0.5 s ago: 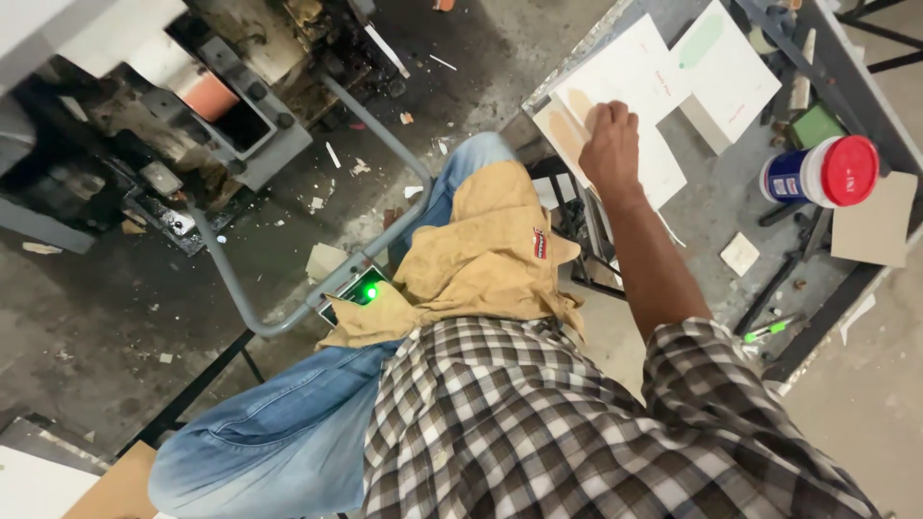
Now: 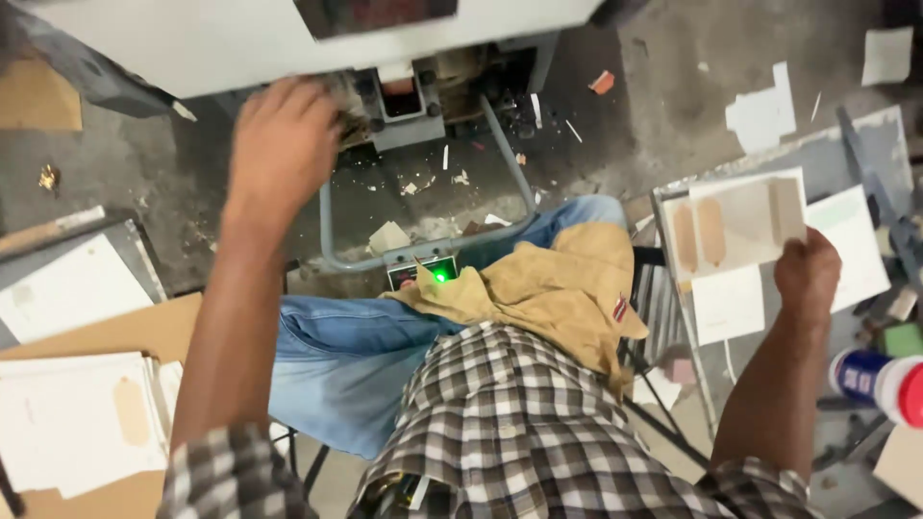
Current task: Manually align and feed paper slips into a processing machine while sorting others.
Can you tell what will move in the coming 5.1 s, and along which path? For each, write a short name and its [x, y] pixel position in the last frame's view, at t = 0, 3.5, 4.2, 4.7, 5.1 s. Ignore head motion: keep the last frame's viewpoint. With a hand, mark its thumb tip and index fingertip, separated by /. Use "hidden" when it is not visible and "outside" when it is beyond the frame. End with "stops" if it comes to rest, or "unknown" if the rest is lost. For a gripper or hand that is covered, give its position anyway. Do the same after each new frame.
white printed paper slip: [747, 221] hidden [393, 55] [336, 102] [191, 279]
white printed paper slip: hidden [752, 197] [726, 197] [472, 89] [412, 61]
left hand: [333, 130]/[333, 105] [164, 307]/[155, 291] [422, 137]/[409, 98] [355, 175]/[362, 165] unknown
right hand: [792, 240]/[791, 228] [714, 226]/[737, 210] [759, 207]/[759, 195] [515, 148]/[493, 127] [447, 123]/[426, 96]

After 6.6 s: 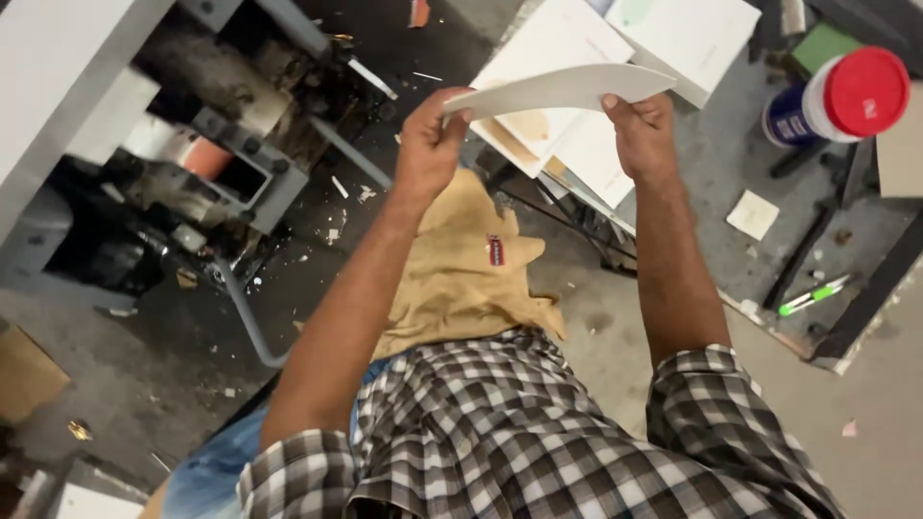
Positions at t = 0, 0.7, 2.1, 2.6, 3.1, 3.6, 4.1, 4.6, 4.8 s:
white printed paper slip: [560, 89] [561, 109] [206, 203] [148, 200] hidden hidden hidden [150, 194] [203, 220]
white printed paper slip: [555, 50] [555, 50] [555, 50] [555, 50] [555, 50] [598, 79] [584, 86] [567, 131] [569, 107]
left hand: [468, 114]/[471, 99] [462, 131]/[465, 119] [324, 349]/[315, 330] [344, 344]/[339, 326] [341, 333]/[339, 317] [319, 353]/[315, 338] [257, 392]/[248, 373] [212, 232]/[177, 221] [265, 269]/[239, 249]
right hand: [605, 100]/[600, 87] [601, 129]/[602, 112] [273, 214]/[236, 210] [161, 212]/[151, 162] [470, 122]/[473, 99] [556, 138]/[568, 100] [576, 131]/[567, 111] [592, 125]/[583, 113] [588, 111]/[585, 96]

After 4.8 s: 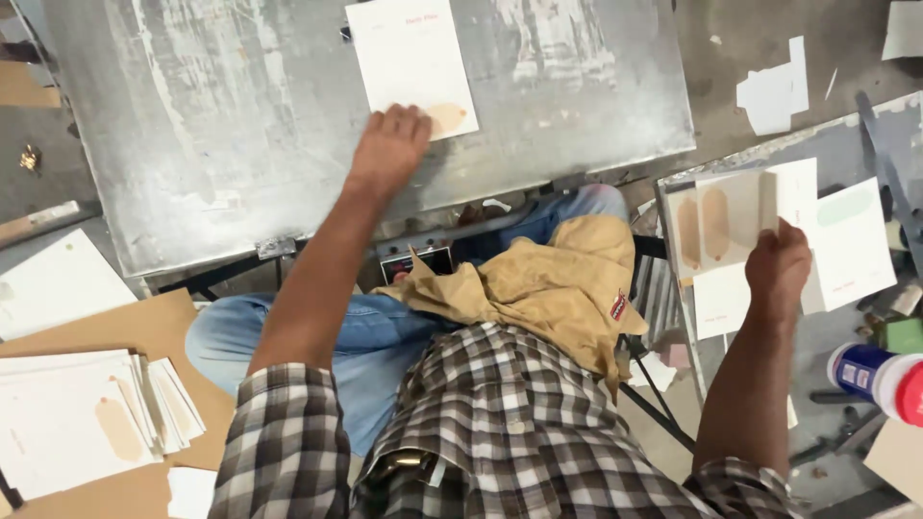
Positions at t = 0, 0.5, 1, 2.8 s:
white printed paper slip: [412, 69] [339, 132] [25, 397] hidden
white printed paper slip: [738, 216] [477, 116] [415, 71] hidden
white printed paper slip: hidden [736, 217] [736, 217] [775, 227]
left hand: [419, 149]/[417, 117] [329, 183]/[335, 170] [62, 453]/[58, 440] [156, 333]/[149, 323]
right hand: [768, 233]/[772, 219] [507, 172]/[485, 151] [441, 126]/[417, 114] [711, 250]/[734, 229]

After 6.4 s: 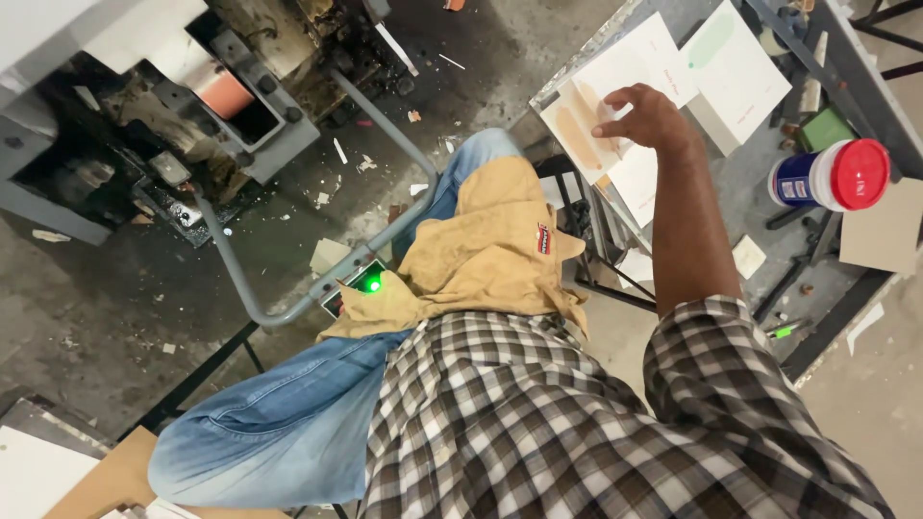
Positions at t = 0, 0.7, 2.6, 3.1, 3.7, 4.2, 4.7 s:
white printed paper slip: hidden [98, 116] hidden hidden hidden outside outside
white printed paper slip: [626, 84] [588, 89] hidden hidden hidden hidden [194, 139]
white printed paper slip: hidden hidden [621, 71] [627, 68] [619, 75] [589, 108] [424, 4]
left hand: [112, 487]/[84, 483] [196, 147]/[155, 124] unknown
right hand: [596, 133]/[608, 101] [624, 91]/[610, 75] [482, 69]/[487, 44] [592, 128]/[608, 91] [597, 129]/[598, 101] [627, 106]/[612, 90] [503, 79]/[478, 57]

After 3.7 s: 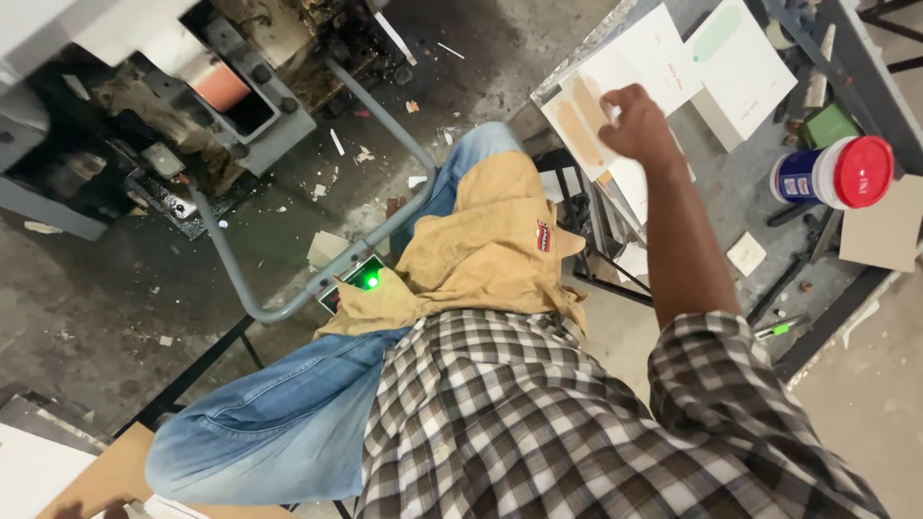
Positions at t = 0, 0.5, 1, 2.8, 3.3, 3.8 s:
white printed paper slip: [629, 75] [597, 108] outside hidden hidden hidden
left hand: [97, 488]/[82, 490] [139, 174]/[118, 153] [243, 192]/[236, 169] unknown
right hand: [604, 129]/[606, 101] [635, 106]/[620, 91] [513, 76]/[488, 52] [274, 97]/[251, 67] [581, 128]/[612, 90] [599, 107]/[603, 82]

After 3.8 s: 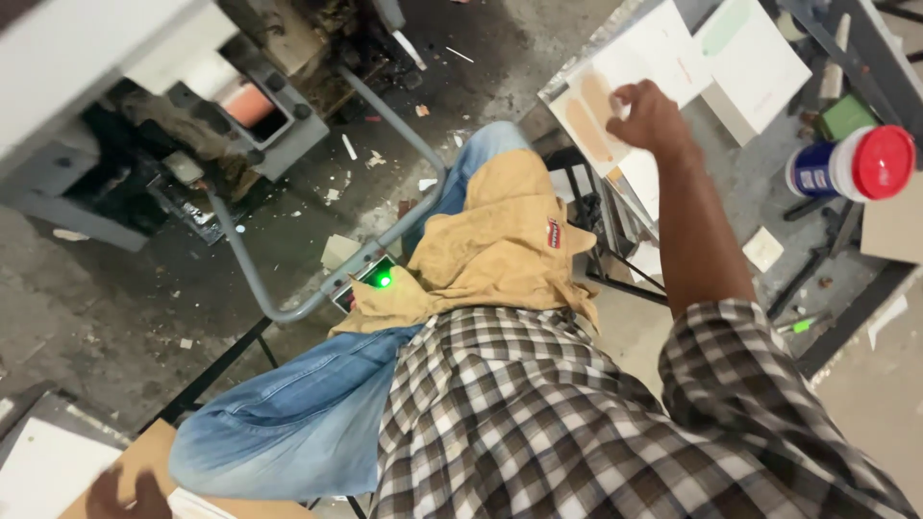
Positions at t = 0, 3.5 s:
right hand: [617, 123]/[621, 98] [619, 142]/[625, 115]

